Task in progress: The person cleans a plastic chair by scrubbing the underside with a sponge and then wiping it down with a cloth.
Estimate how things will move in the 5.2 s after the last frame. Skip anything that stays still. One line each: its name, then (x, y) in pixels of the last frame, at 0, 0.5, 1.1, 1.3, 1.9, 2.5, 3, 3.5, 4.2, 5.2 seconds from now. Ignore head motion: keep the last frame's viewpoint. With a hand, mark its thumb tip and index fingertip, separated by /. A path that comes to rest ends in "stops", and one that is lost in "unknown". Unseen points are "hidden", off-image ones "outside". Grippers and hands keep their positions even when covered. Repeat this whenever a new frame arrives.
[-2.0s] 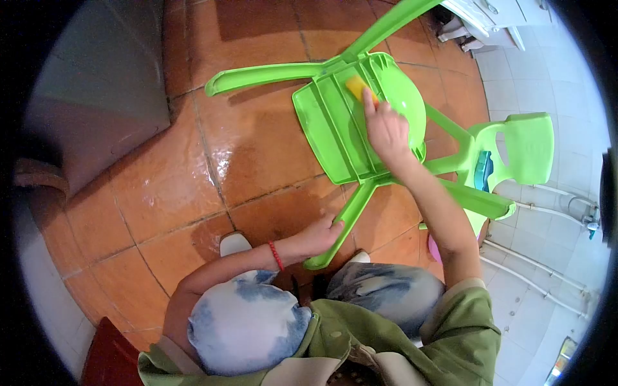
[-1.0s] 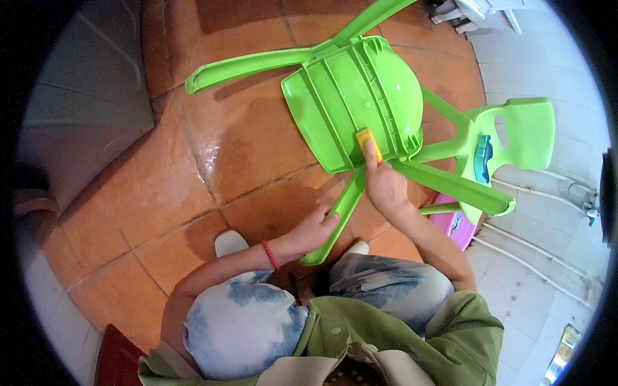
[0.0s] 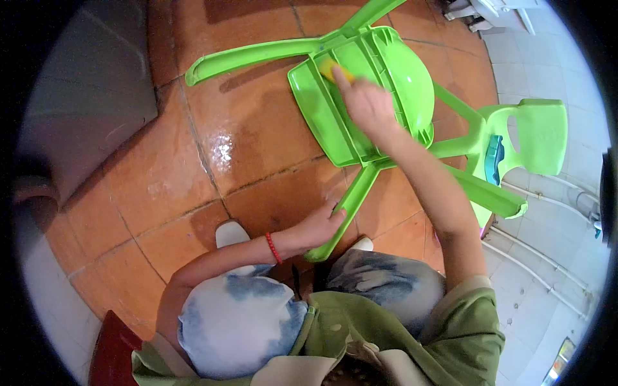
green plastic chair: (359, 96) (355, 97) (359, 98) (363, 101) (372, 99) (375, 102) (379, 108) (383, 104) (370, 106) (341, 103)
yellow scrub brush with orange handle: (338, 74) (359, 112) (351, 106) (335, 83) (351, 118) (367, 158) (372, 163) (373, 166) (403, 138) (365, 66)
left hand: (348, 210)/(344, 210) (343, 212)/(344, 209) (344, 211)/(341, 209) (349, 212)/(346, 209) (352, 213)/(350, 213) (348, 215)/(344, 218) (352, 214)/(347, 225) (360, 199)/(353, 215) (391, 205)/(398, 169) (398, 194)/(391, 189)
right hand: (354, 92)/(337, 66) (374, 135)/(356, 108) (353, 112)/(358, 95) (341, 85)/(340, 77) (350, 133)/(358, 115) (366, 170)/(375, 149) (372, 174)/(379, 155) (375, 182)/(381, 158) (411, 151)/(407, 125) (373, 78)/(367, 54)

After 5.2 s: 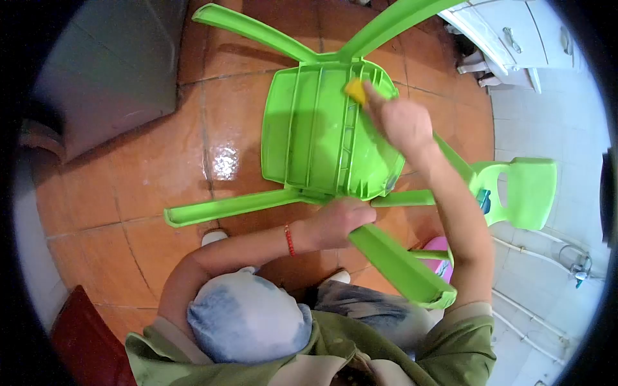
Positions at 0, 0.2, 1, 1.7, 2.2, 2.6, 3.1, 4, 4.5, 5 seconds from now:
yellow scrub brush with orange handle: (362, 96) (360, 148) (363, 88) (355, 144) (361, 99) (379, 100) (371, 195) (508, 200) (369, 87) (365, 113)
right hand: (368, 110)/(366, 85) (368, 168)/(366, 136) (371, 102)/(372, 77) (371, 158)/(364, 131) (369, 115)/(369, 90) (384, 122)/(390, 97) (382, 209)/(381, 182) (504, 206)/(509, 199) (370, 101)/(375, 81) (371, 131)/(371, 103)

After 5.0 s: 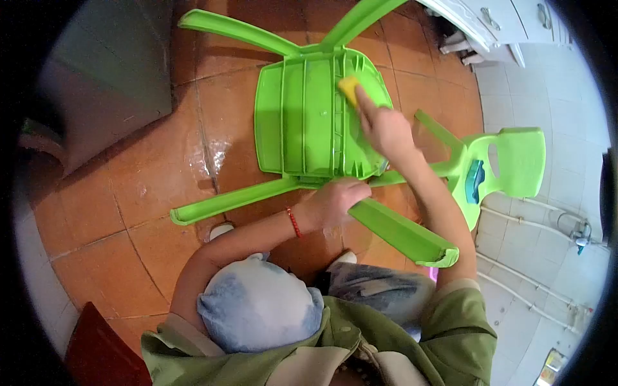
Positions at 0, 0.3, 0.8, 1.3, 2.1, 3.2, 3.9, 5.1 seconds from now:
green plastic chair: (322, 116) (325, 117) (321, 119) (319, 118) (311, 119) (384, 142) (428, 165) (378, 146)
yellow scrub brush with orange handle: (354, 96) (362, 159) (342, 142) (343, 162) (310, 161) (378, 238) (378, 247) (378, 247)
light blue cloth: (445, 242) (445, 242) (445, 242) (445, 242) (445, 242) (445, 242) (442, 237) (528, 249)
left hand: (367, 209)/(364, 200) (368, 210)/(361, 204) (365, 213)/(363, 203) (366, 211)/(360, 205) (362, 206)/(359, 201) (365, 199)/(367, 196) (407, 213)/(407, 203) (339, 149)/(347, 129)
right hand: (361, 112)/(358, 87) (380, 169)/(365, 151) (356, 147)/(347, 138) (363, 164)/(339, 155) (322, 164)/(309, 160) (378, 248)/(385, 236) (436, 239)/(445, 236) (572, 260)/(576, 243)

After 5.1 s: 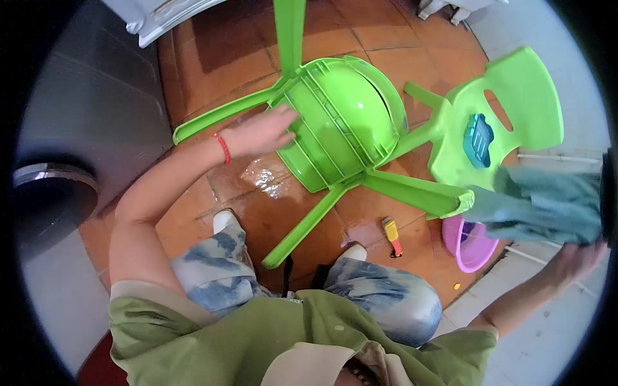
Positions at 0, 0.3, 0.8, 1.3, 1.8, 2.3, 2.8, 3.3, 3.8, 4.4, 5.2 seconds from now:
green plastic chair: (333, 125) (322, 126) (311, 122) (311, 124) (318, 128) stops
light blue cloth: (546, 206) (389, 55) (329, 97) (312, 103) (309, 110) (315, 115) (316, 120) (315, 124) (321, 120) (327, 117) (318, 119)
left hand: (292, 138)/(298, 119) (295, 112)/(295, 95) (311, 103)/(304, 101) (281, 72)/(274, 67) (287, 78)/(285, 82) stops

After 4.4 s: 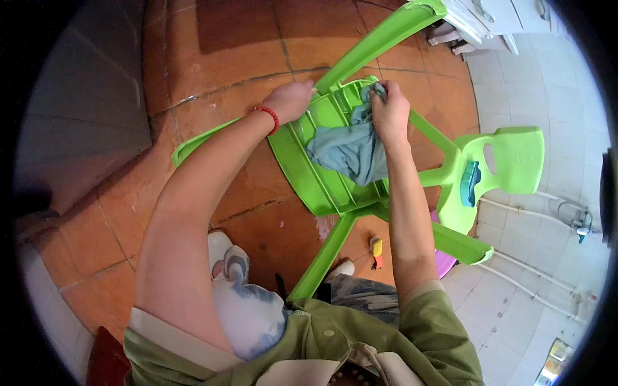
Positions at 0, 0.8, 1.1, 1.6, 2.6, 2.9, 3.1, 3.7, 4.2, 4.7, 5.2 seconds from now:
green plastic chair: (334, 151) (334, 151) (335, 150) (336, 149) (340, 146) (341, 149) (343, 148) (384, 161) (373, 157) (381, 155) (373, 152)
light blue cloth: (351, 145) (346, 148) (345, 147) (342, 152) (346, 147) (345, 153) (350, 159) (381, 145) (368, 157) (376, 158) (366, 157)
left hand: (315, 92)/(305, 93) (316, 92)/(307, 92) (315, 92)/(308, 91) (314, 91)/(306, 92) (314, 92)/(307, 92) (314, 92)/(307, 93) (316, 92)/(313, 92) (373, 100)/(378, 97) (386, 195)/(394, 190) (391, 192)/(399, 193) (391, 189)/(398, 188)
right hand: (374, 93)/(379, 83) (361, 101)/(362, 86) (360, 95)/(360, 83) (362, 105)/(364, 101) (373, 103)/(372, 94) (366, 117)/(365, 106) (375, 135)/(380, 128) (355, 220)/(371, 188) (367, 265)/(363, 256) (371, 243)/(375, 231) (376, 234)/(377, 223)

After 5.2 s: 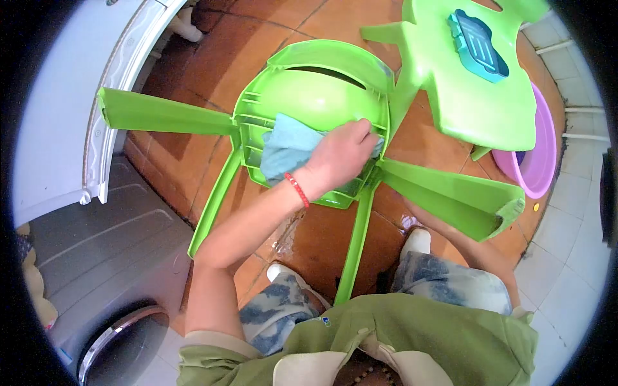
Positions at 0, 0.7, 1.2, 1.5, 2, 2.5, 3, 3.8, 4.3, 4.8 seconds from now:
green plastic chair: (311, 131) (312, 129) (318, 135) (325, 131) (322, 138) stops
light blue cloth: (299, 147) (297, 146) (301, 150) (307, 144) (294, 147) (302, 152) (297, 153) (299, 134) stops
left hand: (365, 148)/(374, 139) (360, 159)/(370, 146) (354, 157)/(362, 146) (349, 147)/(361, 132) (365, 147)/(367, 144) (355, 137)/(377, 127) (339, 126)/(358, 105) (363, 141)/(379, 134) (363, 150)/(373, 142) (364, 149)/(373, 135)
right hand: (404, 198)/(400, 183) (401, 184)/(397, 175) (426, 171)/(420, 164) (431, 186)/(431, 162) (409, 181)/(416, 158) (413, 180)/(418, 163) (403, 189)/(410, 171) (402, 192)/(410, 171) (399, 193)/(404, 174) (397, 192)/(403, 175)

